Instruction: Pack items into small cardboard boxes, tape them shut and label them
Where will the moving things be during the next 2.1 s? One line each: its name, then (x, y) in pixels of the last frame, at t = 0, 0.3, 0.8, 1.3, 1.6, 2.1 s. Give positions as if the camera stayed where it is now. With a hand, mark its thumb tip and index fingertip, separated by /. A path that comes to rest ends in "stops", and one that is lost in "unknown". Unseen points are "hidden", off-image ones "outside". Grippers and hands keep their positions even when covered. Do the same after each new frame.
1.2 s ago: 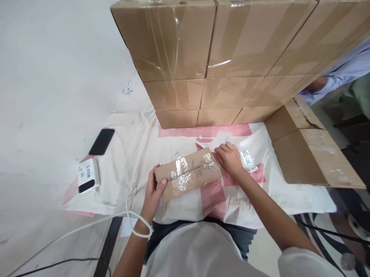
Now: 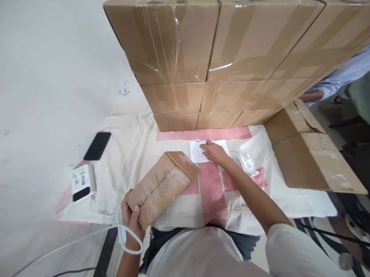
small taped cardboard box: (161, 187) (163, 187) (165, 189) (169, 193) (175, 194) (176, 196)
small metal paper clip: hidden (201, 149) (204, 160) (204, 186) (201, 190) (204, 193)
left hand: (136, 203)/(131, 192) (137, 202)/(132, 190) (138, 198)/(134, 185) (142, 194)/(138, 179) stops
right hand: (205, 152)/(201, 149) (204, 151)/(201, 152) (206, 159)/(205, 161) (203, 185)/(203, 183) (200, 185)/(192, 168) (205, 193)/(197, 172)

